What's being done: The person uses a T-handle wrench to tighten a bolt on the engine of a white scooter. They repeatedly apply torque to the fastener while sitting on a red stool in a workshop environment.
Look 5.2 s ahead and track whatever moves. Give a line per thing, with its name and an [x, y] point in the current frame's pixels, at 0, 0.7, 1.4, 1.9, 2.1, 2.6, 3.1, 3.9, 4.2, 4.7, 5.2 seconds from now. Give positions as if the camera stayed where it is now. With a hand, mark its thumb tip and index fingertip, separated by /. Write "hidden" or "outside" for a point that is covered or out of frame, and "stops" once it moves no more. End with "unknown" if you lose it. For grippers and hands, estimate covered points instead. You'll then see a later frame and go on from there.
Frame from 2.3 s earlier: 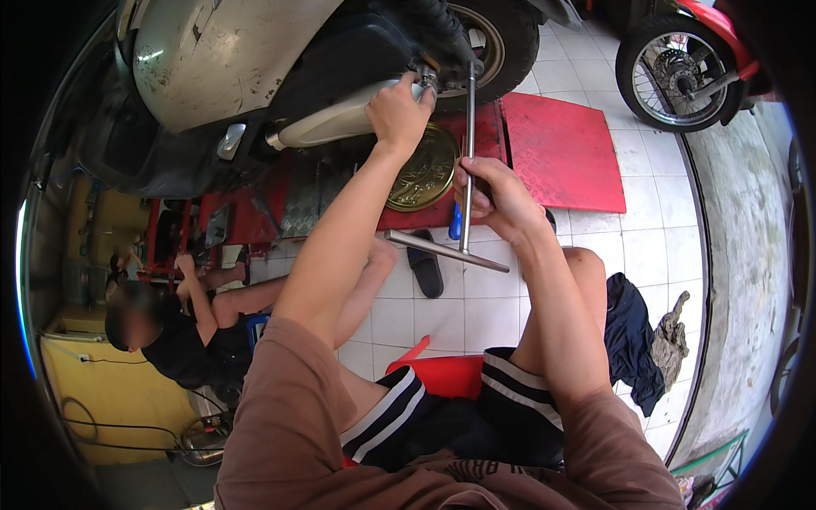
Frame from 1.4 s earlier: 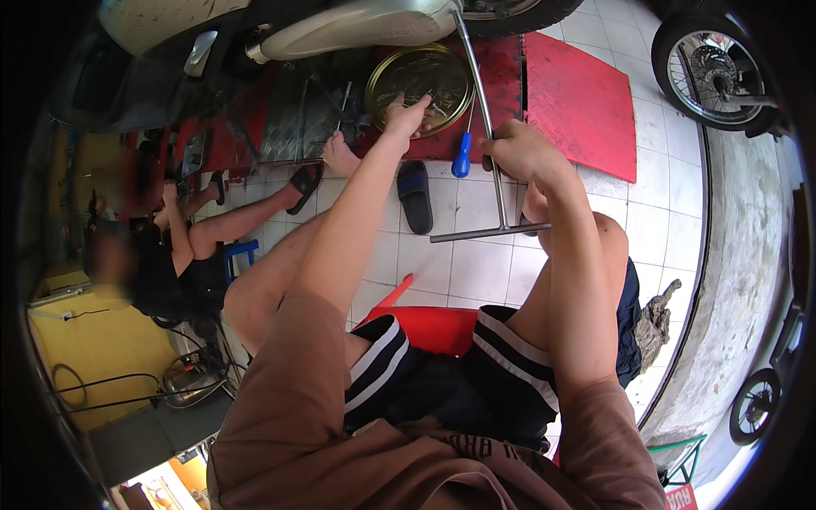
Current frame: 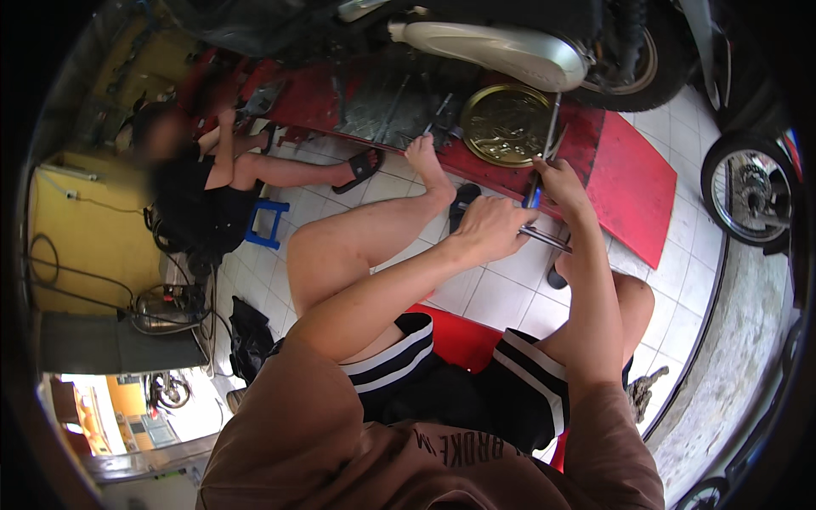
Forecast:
steel T-handle wrench: [541, 172] [527, 161] [512, 163] [509, 158] [513, 155] [509, 163] [511, 165] [514, 163] [515, 157] [518, 154] [524, 153]
left hand: [523, 236]/[528, 218] [524, 201]/[513, 206] [493, 160]/[456, 154] [511, 239]/[504, 188] [490, 235]/[467, 188] [511, 255]/[518, 219] [498, 242]/[466, 202] [506, 231]/[500, 205] [508, 235]/[510, 203] [498, 219]/[494, 191] [480, 215]/[474, 190]
right hand: [536, 157]/[535, 178] [568, 161]/[568, 192] [506, 183]/[494, 174] [492, 171]/[489, 181] [490, 168]/[489, 177] [500, 163]/[502, 175] [500, 171]/[500, 180] [517, 152]/[514, 163] [518, 148]/[511, 156] [524, 143]/[516, 149] [525, 145]/[517, 151]

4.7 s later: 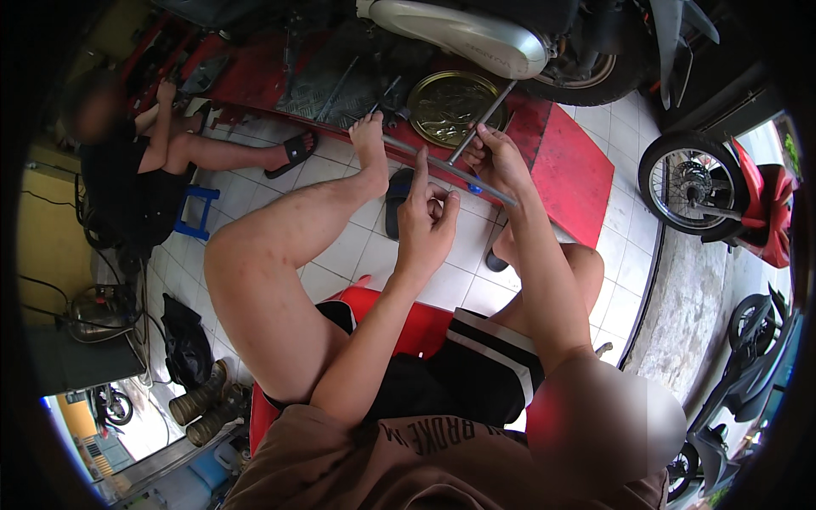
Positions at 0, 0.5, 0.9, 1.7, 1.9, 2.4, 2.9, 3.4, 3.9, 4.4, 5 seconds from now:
steel T-handle wrench: [476, 131] [481, 131] [476, 136] [476, 137] [477, 136] [475, 137] [478, 139] [487, 142] [495, 140] [487, 140] [509, 148]
left hand: [456, 193]/[452, 165] [436, 190]/[430, 165] [472, 213]/[478, 182] [463, 222]/[455, 185] [467, 215]/[438, 162] [478, 231]/[457, 180] [471, 215]/[451, 172] [476, 230]/[468, 185] [488, 240]/[485, 174] [491, 234]/[463, 171] [422, 111]/[437, 117]
right hand: [480, 122]/[472, 128] [480, 124]/[471, 130] [482, 121]/[473, 124] [483, 123]/[474, 123] [483, 123]/[474, 124] [483, 125]/[476, 123] [488, 123]/[480, 123] [495, 122]/[485, 124] [500, 118]/[496, 127] [496, 118]/[494, 128] [524, 125]/[518, 135]

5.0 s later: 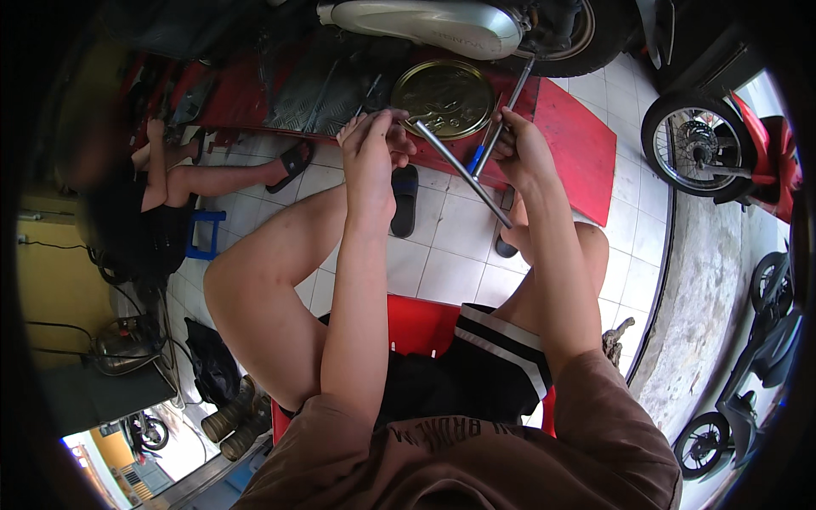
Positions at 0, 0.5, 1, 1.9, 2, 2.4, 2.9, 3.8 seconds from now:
steel T-handle wrench: [492, 134] [554, 134] [556, 133] [521, 143] [517, 144] [501, 149] [454, 114] [434, 86]
left hand: [392, 112]/[410, 116] [473, 63]/[480, 61] [478, 66]/[484, 66] [443, 149]/[437, 128] [452, 155]/[448, 127] [459, 200]/[482, 148] [365, 125]/[362, 110] [361, 124]/[359, 118]
right hand: [505, 108]/[500, 120] [577, 112]/[564, 118] [578, 113]/[568, 119] unknown

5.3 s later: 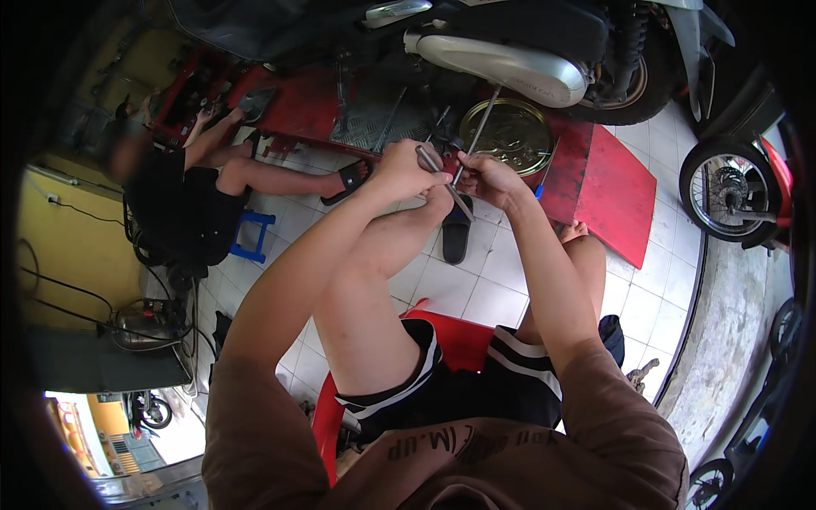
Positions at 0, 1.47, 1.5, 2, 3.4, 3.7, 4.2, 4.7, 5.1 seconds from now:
left hand: [447, 174]/[439, 168] [475, 218]/[457, 184] [477, 225]/[463, 187] [470, 201]/[453, 158] [472, 198]/[461, 195] [466, 204]/[470, 188] [445, 179]/[432, 173] [482, 217]/[466, 197] [486, 198]/[466, 164]
right hand: [462, 153]/[458, 162] [477, 133]/[468, 139] [479, 132]/[470, 138] [482, 129]/[472, 130] [478, 128]/[469, 138] [466, 135]/[460, 144] [468, 132]/[459, 136] [476, 125]/[465, 130] [476, 126]/[464, 128]

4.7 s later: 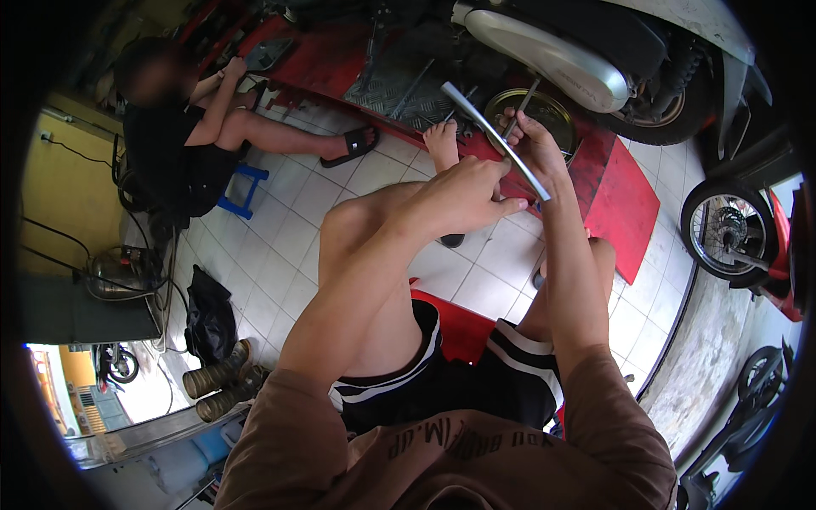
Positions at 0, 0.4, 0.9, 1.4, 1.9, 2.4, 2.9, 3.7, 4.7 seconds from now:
steel T-handle wrench: [513, 124] [512, 118] [525, 122] [529, 126] [530, 126] [521, 124] [514, 120] [531, 131] [532, 128]
left hand: [518, 203]/[501, 178] [529, 183]/[510, 144] [531, 219]/[528, 155] [509, 181]/[489, 155] [523, 195]/[503, 145] [525, 216]/[514, 163] [519, 185]/[490, 131] [518, 187]/[504, 115] [510, 156]/[507, 126]
right hand: [520, 109]/[506, 111] [519, 109]/[506, 109] [539, 107]/[526, 111] [536, 108]/[522, 109] [537, 110]/[524, 105] [533, 111]/[518, 112] [523, 112]/[510, 111] [538, 118]/[525, 116] [540, 113]/[527, 113]

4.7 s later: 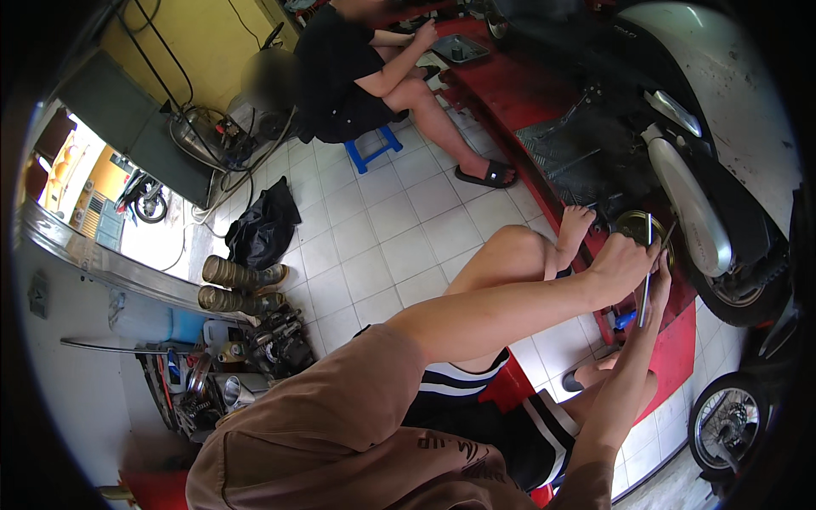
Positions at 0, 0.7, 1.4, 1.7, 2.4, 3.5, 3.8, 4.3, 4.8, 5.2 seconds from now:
steel T-handle wrench: [655, 258] [656, 258] [640, 260] [649, 294] [690, 349] [651, 274] [630, 260] [649, 241] [641, 239] [611, 212]
left hand: [633, 269]/[644, 246] [639, 307]/[650, 282] [606, 244]/[608, 203] [644, 226]/[638, 218] [663, 206]/[663, 197] [630, 319]/[613, 299] [609, 298]/[599, 278] [590, 221]/[589, 217] [607, 243]/[607, 238] [588, 224]/[589, 213]
right hand: [664, 250]/[656, 244] [665, 255]/[657, 244] [648, 248]/[645, 252] [657, 284]/[653, 287] [699, 348]/[698, 345] [649, 270]/[643, 275] [632, 248]/[628, 250] [644, 244]/[635, 245] [643, 235]/[634, 234] [613, 208]/[609, 200]

